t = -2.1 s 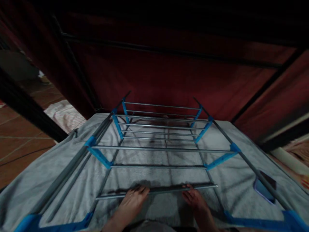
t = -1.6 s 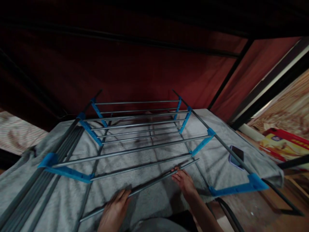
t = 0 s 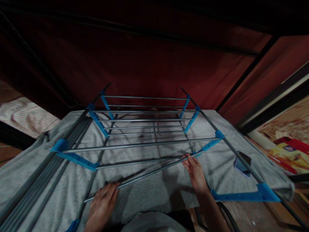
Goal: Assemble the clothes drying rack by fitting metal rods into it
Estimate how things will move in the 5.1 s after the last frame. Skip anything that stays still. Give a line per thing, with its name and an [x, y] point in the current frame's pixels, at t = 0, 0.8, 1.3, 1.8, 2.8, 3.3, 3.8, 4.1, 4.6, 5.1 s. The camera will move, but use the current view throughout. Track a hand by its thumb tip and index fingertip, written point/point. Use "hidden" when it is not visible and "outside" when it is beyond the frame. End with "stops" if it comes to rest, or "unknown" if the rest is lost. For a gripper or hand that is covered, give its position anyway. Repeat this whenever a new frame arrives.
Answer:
grey metal rod: [149, 174] [149, 171] [149, 171] [150, 168] [151, 162] [146, 163] [139, 165] [134, 166] [132, 168] [132, 167]
left hand: [117, 191]/[119, 184] [117, 186]/[119, 181] [118, 185]/[120, 180] [114, 179]/[120, 172] [87, 178]/[79, 173] [70, 166]/[94, 163] [70, 166]/[95, 164] [71, 166]/[95, 164] [72, 166]/[92, 164] [70, 164]/[87, 165]
right hand: [188, 156]/[188, 158] [187, 155]/[187, 158] [187, 155]/[187, 158] [182, 161]/[180, 163] [178, 158]/[178, 159] unknown

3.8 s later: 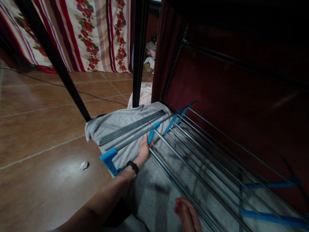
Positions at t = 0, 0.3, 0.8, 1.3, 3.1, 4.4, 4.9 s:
grey metal rod: [176, 183] [175, 181] [169, 177] [170, 176] [170, 174] [181, 190] [177, 181]
left hand: [145, 134]/[152, 145] [145, 134]/[152, 145] [144, 135]/[150, 143] [145, 133]/[149, 141] [147, 137]/[150, 143] [147, 149]/[149, 144] unknown

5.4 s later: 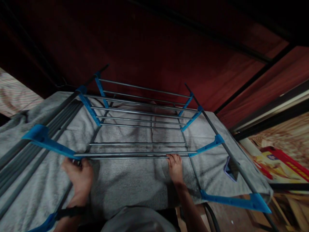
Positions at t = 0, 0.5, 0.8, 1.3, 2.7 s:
left hand: [87, 159]/[78, 153] [114, 165]/[116, 158] [115, 160]/[117, 157] stops
right hand: [169, 160]/[166, 156] [169, 159]/[166, 155] [169, 158]/[166, 155] [172, 159]/[170, 155] [189, 157]/[191, 157]

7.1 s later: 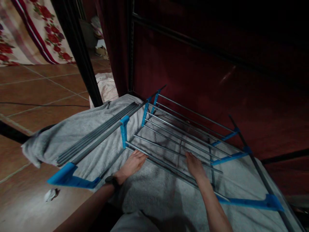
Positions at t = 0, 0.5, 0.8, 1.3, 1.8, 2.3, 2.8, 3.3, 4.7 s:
grey metal rod: [168, 168] [164, 164] [164, 164] [164, 162] [164, 162] [163, 164] [167, 166] [163, 165] [163, 165]
grey metal rod: [174, 152] [176, 152] [166, 157] [162, 164] [163, 164] [165, 162] [177, 165] [169, 164] [167, 159]
left hand: [144, 159]/[148, 160] [145, 158]/[147, 157] [145, 158]/[147, 158] [144, 158]/[146, 158] [144, 158]/[146, 158] [144, 158]/[145, 159] [143, 160]/[149, 158] [129, 146]/[128, 143] [135, 137]/[132, 141]
right hand: [189, 160]/[184, 157] [202, 173]/[197, 167] [199, 176]/[195, 172] [194, 179]/[191, 176] [194, 178]/[190, 174] [195, 177]/[190, 171] [194, 174]/[192, 169] [195, 176]/[191, 170] [236, 200]/[252, 198]

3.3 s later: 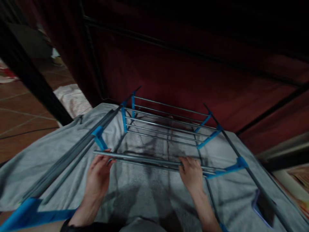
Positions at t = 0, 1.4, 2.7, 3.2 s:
left hand: [110, 157]/[109, 154] [114, 145]/[112, 151] [94, 142]/[107, 145] [99, 138]/[108, 147]
right hand: [183, 165]/[179, 160] [220, 173]/[231, 167] [181, 167]/[174, 159] [148, 166]/[144, 156]

